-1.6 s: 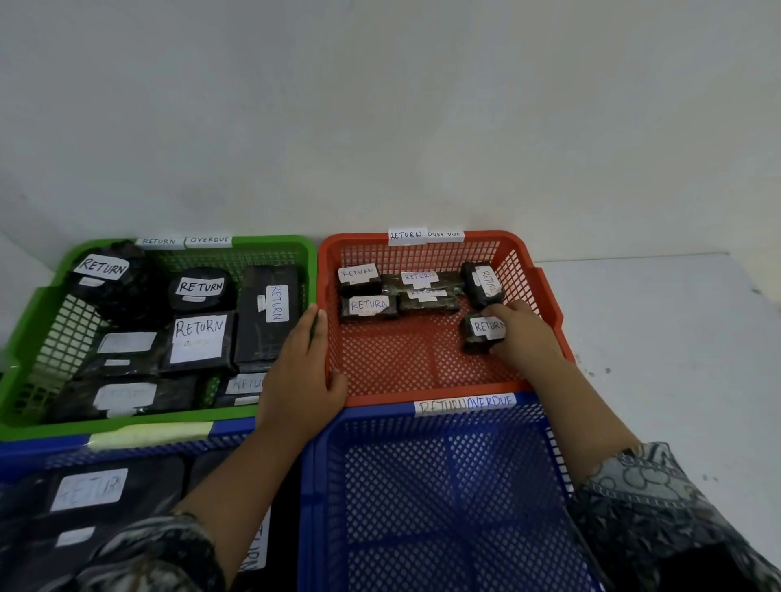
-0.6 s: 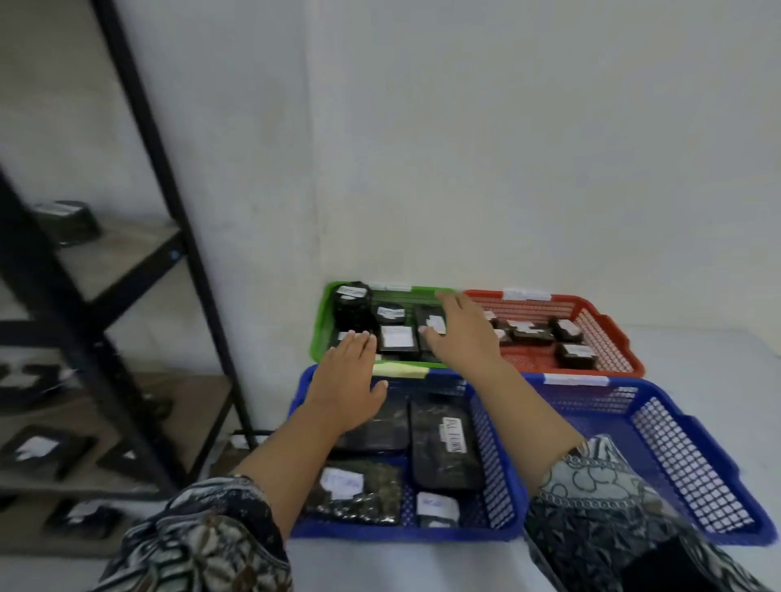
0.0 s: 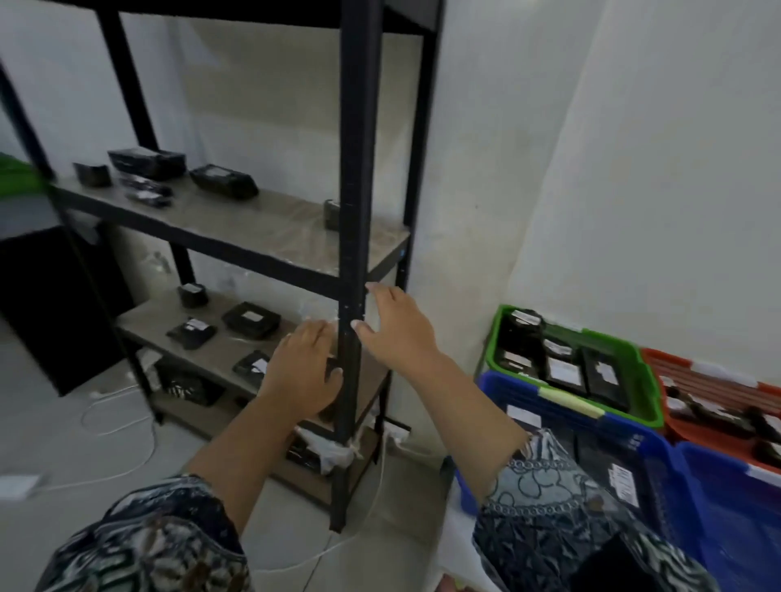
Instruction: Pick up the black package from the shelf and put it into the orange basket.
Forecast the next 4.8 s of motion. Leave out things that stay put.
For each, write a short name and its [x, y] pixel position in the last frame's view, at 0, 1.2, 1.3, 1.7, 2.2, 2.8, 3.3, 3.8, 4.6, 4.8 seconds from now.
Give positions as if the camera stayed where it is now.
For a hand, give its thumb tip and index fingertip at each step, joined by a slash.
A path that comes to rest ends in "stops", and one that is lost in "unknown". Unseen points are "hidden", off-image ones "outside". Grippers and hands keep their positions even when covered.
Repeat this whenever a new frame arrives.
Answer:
large brick-shaped black package: [223, 182] [223, 182] [223, 182] [223, 182] [232, 176] [250, 198] [263, 267] [435, 386] [698, 397] [728, 413]
left hand: [341, 368]/[330, 322] [197, 207]/[201, 190] [198, 210]/[205, 192] [190, 210]/[208, 206] [190, 212]/[206, 210] [181, 226]/[196, 226] [209, 324]/[235, 305] [325, 390]/[353, 367] [570, 374]/[579, 355] [601, 382]/[606, 362]
right hand: [355, 316]/[369, 278] [223, 199]/[246, 180] [220, 197]/[246, 178] [223, 190]/[254, 170] [230, 197]/[255, 183] [245, 225]/[277, 210] [260, 311]/[302, 286] [435, 453]/[498, 426] [700, 455]/[757, 440] [734, 466]/outside

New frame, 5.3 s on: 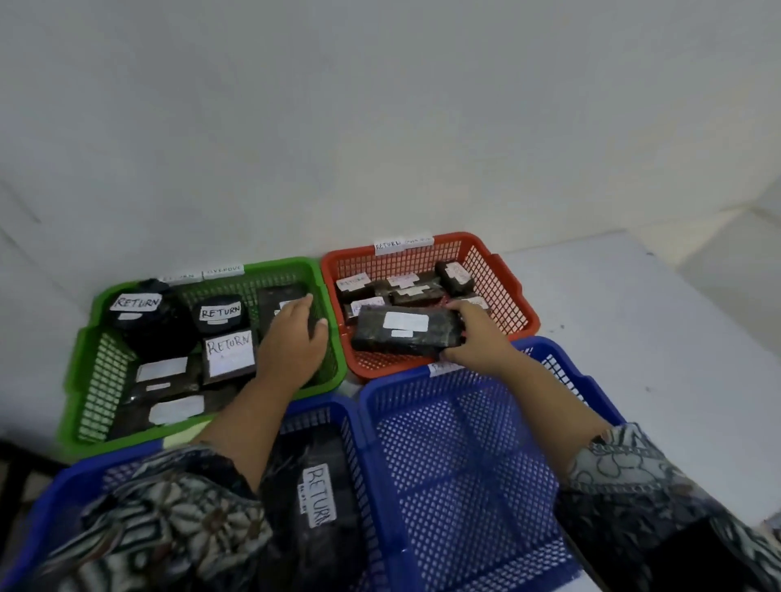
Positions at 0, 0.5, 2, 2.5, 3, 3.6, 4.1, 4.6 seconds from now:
left hand: [323, 316]/[309, 292] [338, 294]/[323, 279] [319, 302]/[296, 277] [31, 475]/[10, 414] unknown
right hand: [438, 354]/[444, 308] [437, 343]/[426, 303] [418, 330]/[419, 294] [167, 483]/[182, 402] unknown

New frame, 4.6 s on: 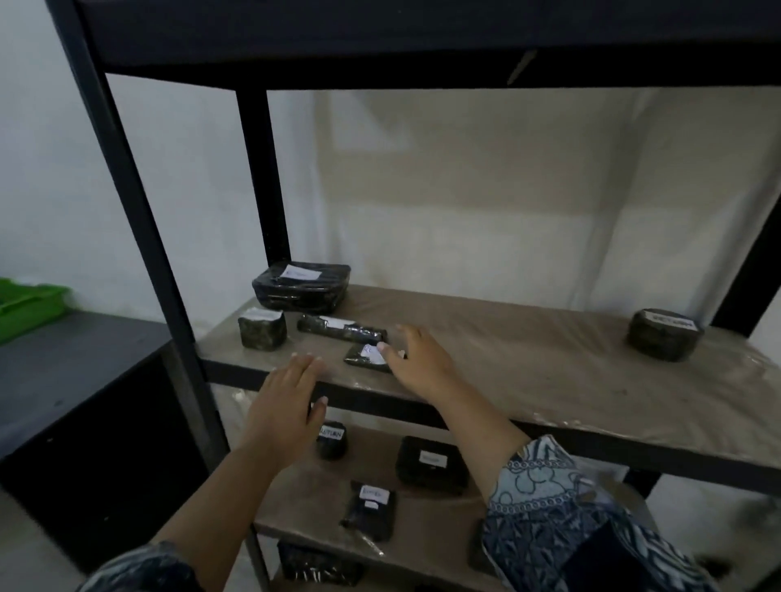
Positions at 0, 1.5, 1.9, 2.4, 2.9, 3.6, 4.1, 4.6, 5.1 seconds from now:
small flat black package: [371, 358] outside outside outside outside outside outside outside outside
left hand: [324, 396]/[318, 365] [653, 557]/[650, 485] outside outside outside outside outside outside outside
right hand: [377, 342]/[397, 323] outside outside outside outside outside outside outside outside

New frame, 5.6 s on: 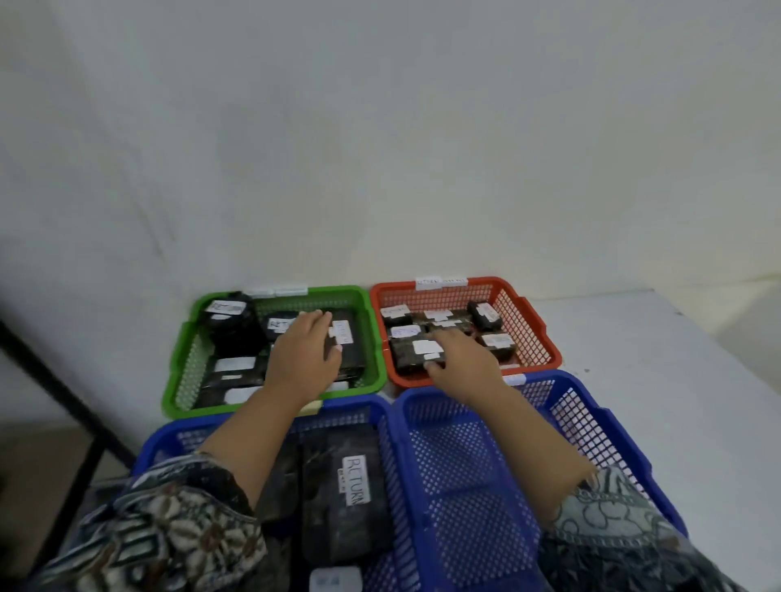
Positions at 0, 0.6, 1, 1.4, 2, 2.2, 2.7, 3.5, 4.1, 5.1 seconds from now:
long thin black package: hidden outside outside outside outside outside outside outside hidden [368, 441]
left hand: [337, 341]/[325, 310] outside outside outside outside unknown
right hand: [426, 358]/[428, 330] outside outside outside outside outside outside outside unknown

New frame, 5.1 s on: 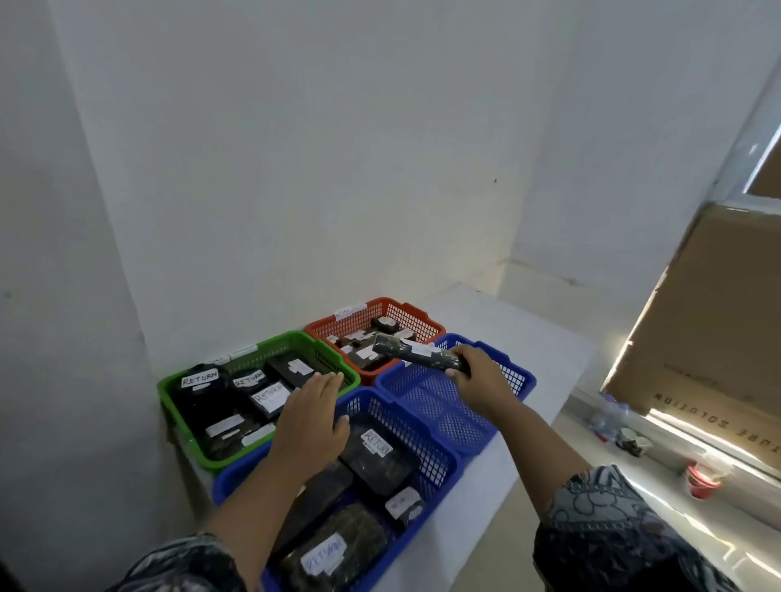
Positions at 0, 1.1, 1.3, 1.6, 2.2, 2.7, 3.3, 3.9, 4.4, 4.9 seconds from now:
long thin black package: [420, 354] [391, 355] [388, 361] [383, 366] [382, 369] [382, 368] hidden hidden hidden hidden
left hand: [345, 409]/[339, 369] [339, 342]/[320, 337] [333, 344]/[315, 335] [332, 344]/[314, 334] [332, 343]/[314, 333] [334, 343]/[313, 333] [303, 369]/[275, 352] outside unknown
right hand: [446, 369]/[444, 357] [405, 349]/[394, 343] [404, 354]/[390, 350] [400, 355]/[393, 349] [397, 358]/[396, 350] [401, 350]/[397, 349] [356, 345]/[348, 324] [168, 582]/[141, 516] unknown

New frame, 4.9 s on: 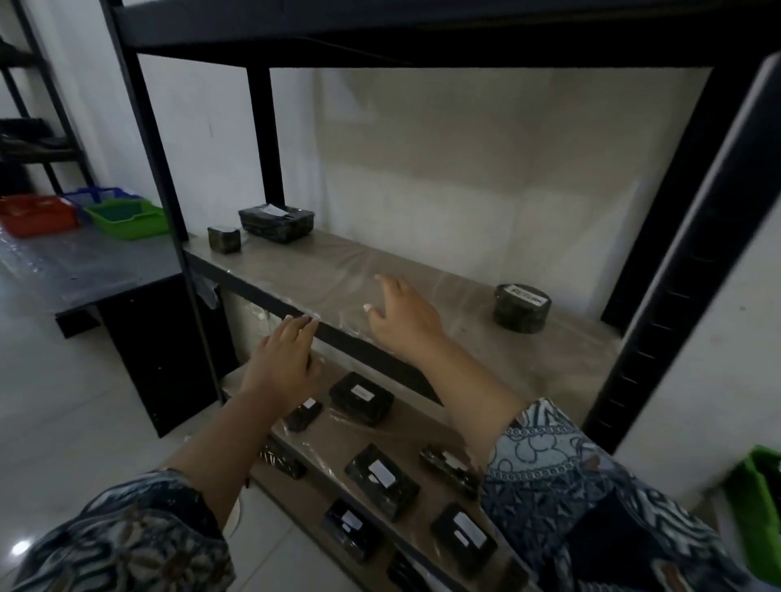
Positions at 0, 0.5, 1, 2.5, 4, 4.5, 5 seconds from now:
cube-shaped black package: [225, 239] [225, 239] [225, 239] [320, 256] hidden outside outside
left hand: [321, 353]/[314, 312] [243, 299]/[245, 271] [203, 278]/[211, 249] [238, 292]/[263, 276] outside outside outside
right hand: [367, 301]/[379, 273] [287, 257]/[305, 238] [222, 232]/[245, 215] [307, 254]/[334, 239] unknown

